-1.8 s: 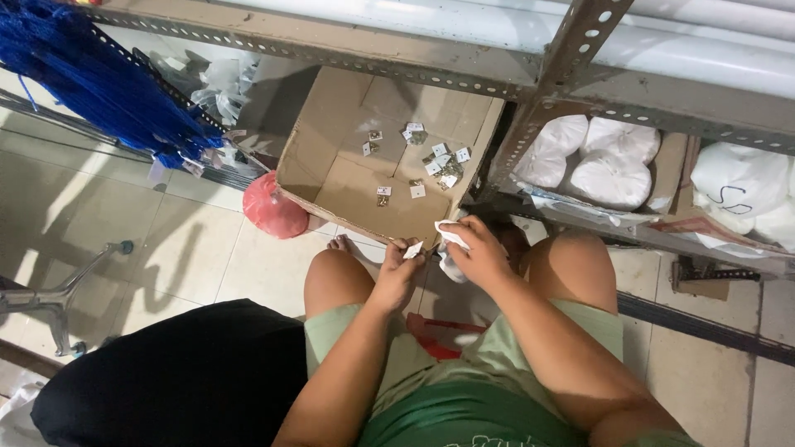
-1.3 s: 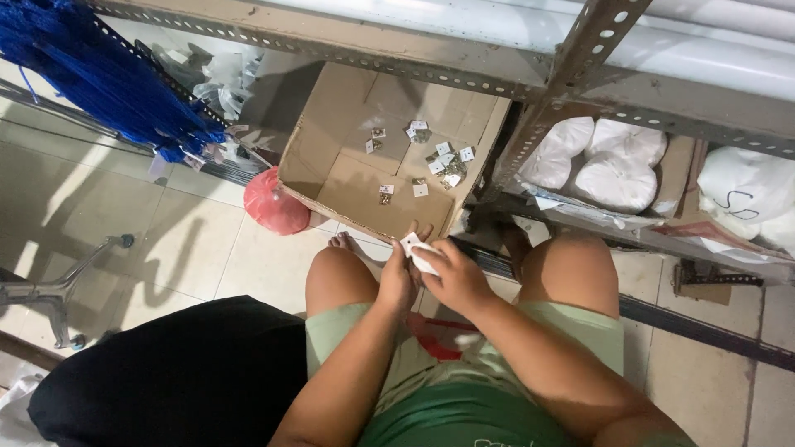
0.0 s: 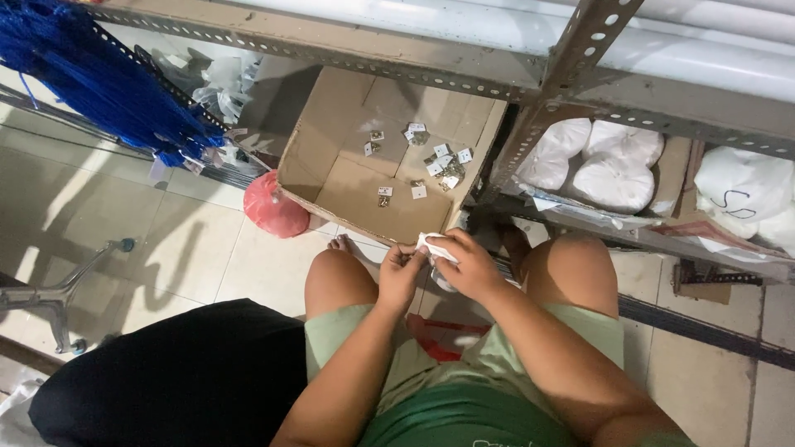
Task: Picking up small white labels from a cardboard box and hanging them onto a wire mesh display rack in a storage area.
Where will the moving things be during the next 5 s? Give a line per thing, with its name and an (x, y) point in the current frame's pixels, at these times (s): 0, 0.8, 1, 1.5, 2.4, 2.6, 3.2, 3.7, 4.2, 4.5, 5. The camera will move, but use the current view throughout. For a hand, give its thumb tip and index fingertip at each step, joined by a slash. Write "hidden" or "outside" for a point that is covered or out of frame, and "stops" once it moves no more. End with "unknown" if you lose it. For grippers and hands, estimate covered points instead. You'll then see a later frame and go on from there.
left hand: (427, 248)/(422, 248) (424, 253)/(422, 233) (425, 252)/(424, 233) (420, 251)/(420, 231) (413, 249)/(407, 228) (411, 250)/(407, 232) (410, 241)/(418, 240) (414, 242)/(420, 235) (414, 246)/(418, 234) (416, 245)/(424, 237) (428, 254)/(436, 250)

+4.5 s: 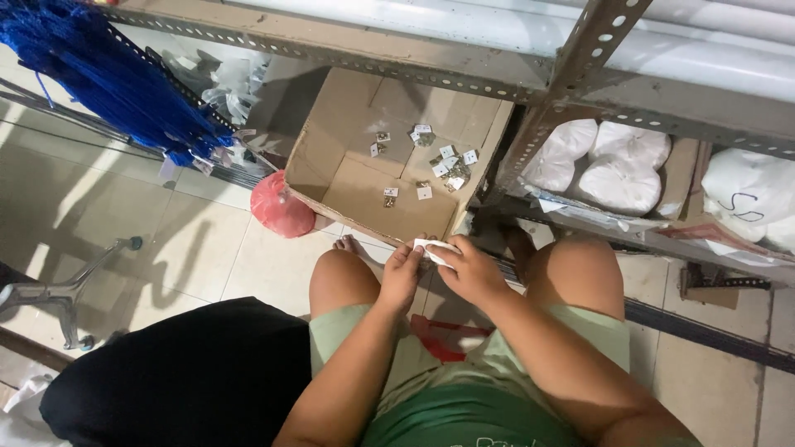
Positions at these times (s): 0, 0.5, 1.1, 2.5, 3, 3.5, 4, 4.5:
white cloth: (437, 252) (437, 252) (436, 249) (429, 215) (442, 241) (449, 232) stops
small hardware packet with white label: (420, 247) hidden hidden (393, 230) (400, 234) (430, 223) hidden hidden
left hand: (422, 244)/(430, 236) (434, 253)/(442, 249) (432, 254)/(441, 239) (389, 237)/(389, 229) (394, 241)/(391, 244) (424, 246)/(421, 243) unknown
right hand: (443, 264)/(430, 251) (443, 264)/(430, 251) (440, 260)/(429, 246) (421, 243)/(432, 194) (444, 259)/(448, 228) (431, 227)/(436, 242) unknown

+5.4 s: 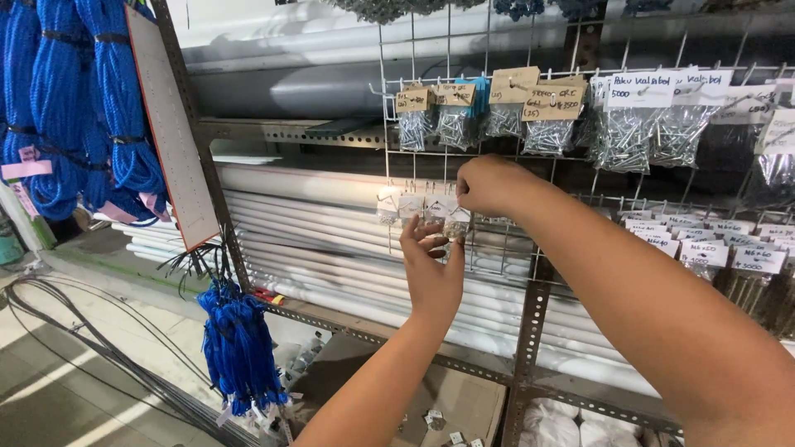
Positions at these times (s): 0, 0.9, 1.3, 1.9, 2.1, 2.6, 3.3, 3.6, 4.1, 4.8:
left hand: (457, 245)/(418, 220) (437, 233)/(429, 233) (442, 236)/(439, 238) (437, 246)/(436, 249) (428, 307)/(427, 310) (384, 412)/(380, 412) (383, 426)/(378, 418) (382, 428)/(378, 420) (384, 433)/(380, 426) (393, 427)/(391, 419)
right hand: (464, 203)/(465, 207) (466, 202)/(468, 202) (474, 197)/(475, 198) (511, 279)/(512, 274) (489, 386)/(487, 377) (475, 443)/(479, 444) outside outside outside (429, 443)/(424, 437)

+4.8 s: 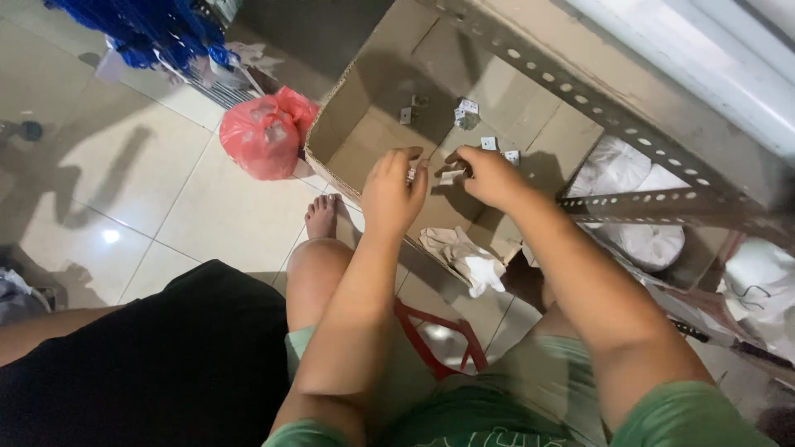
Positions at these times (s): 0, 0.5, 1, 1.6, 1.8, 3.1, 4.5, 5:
white cloth: (470, 260) (470, 260) (470, 261) (544, 364) (533, 348) (489, 294) (481, 297) (482, 304)
small hardware packet with white label: (450, 176) (449, 194) (414, 220) (502, 329) (487, 310) hidden (464, 274) (452, 261)
left hand: (422, 166)/(419, 152) (461, 210)/(451, 196) (420, 235)/(414, 221) (521, 346)/(526, 346) (499, 327)/(501, 324) (457, 289)/(468, 285) (453, 291)/(466, 288) (438, 275)/(454, 270)
right hand: (463, 179)/(455, 165) (482, 234)/(480, 208) (458, 251)/(454, 228) (540, 341)/(547, 321) (524, 336)/(530, 303) (484, 292)/(491, 284) (475, 296)/(473, 288) (477, 299)/(477, 294)

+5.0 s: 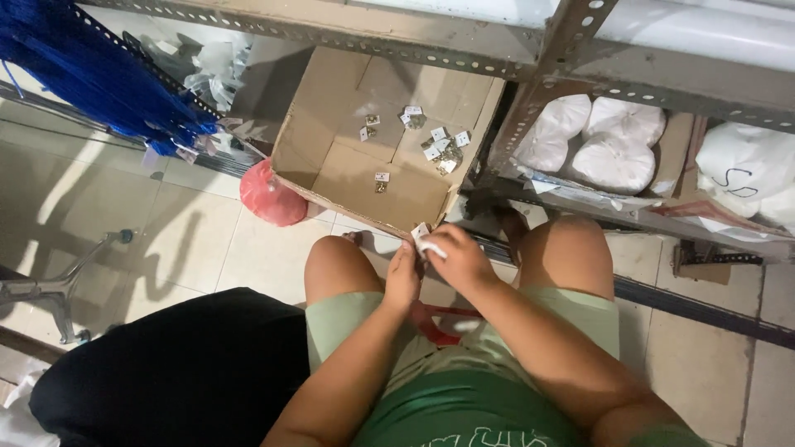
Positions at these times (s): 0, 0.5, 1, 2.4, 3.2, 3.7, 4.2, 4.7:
left hand: (406, 244)/(423, 239) (406, 243)/(421, 248) (416, 241)/(427, 246) (433, 251)/(439, 233) (430, 250)/(437, 240) (414, 238)/(421, 240) (410, 235)/(417, 245) (402, 234)/(430, 240)

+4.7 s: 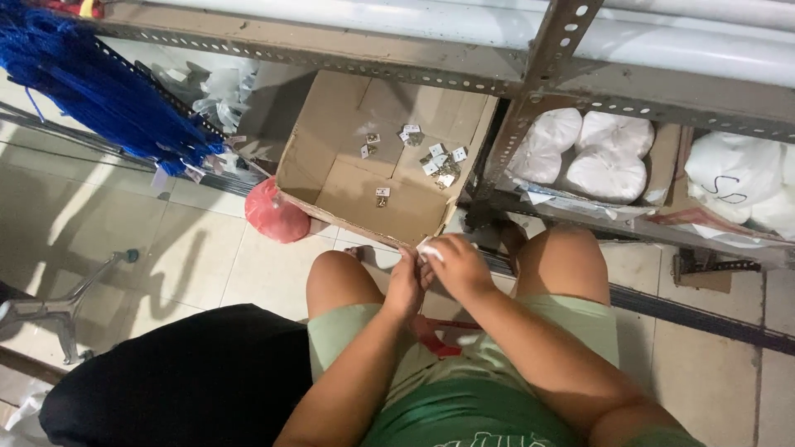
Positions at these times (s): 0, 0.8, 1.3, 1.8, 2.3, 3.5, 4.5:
white cloth: (431, 252) (428, 246) (427, 248) (424, 251) (428, 249) (420, 260) (441, 239)
left hand: (402, 245)/(430, 250) (404, 248)/(433, 249) (404, 244)/(439, 246) (400, 247)/(426, 261) (401, 244)/(436, 252) (395, 249)/(419, 249) (432, 252)/(437, 244)
right hand: (427, 252)/(426, 245) (431, 244)/(430, 239) (431, 246)/(431, 242) (430, 249)/(429, 243) (432, 250)/(429, 245) (424, 262)/(418, 261) (438, 240)/(435, 233)

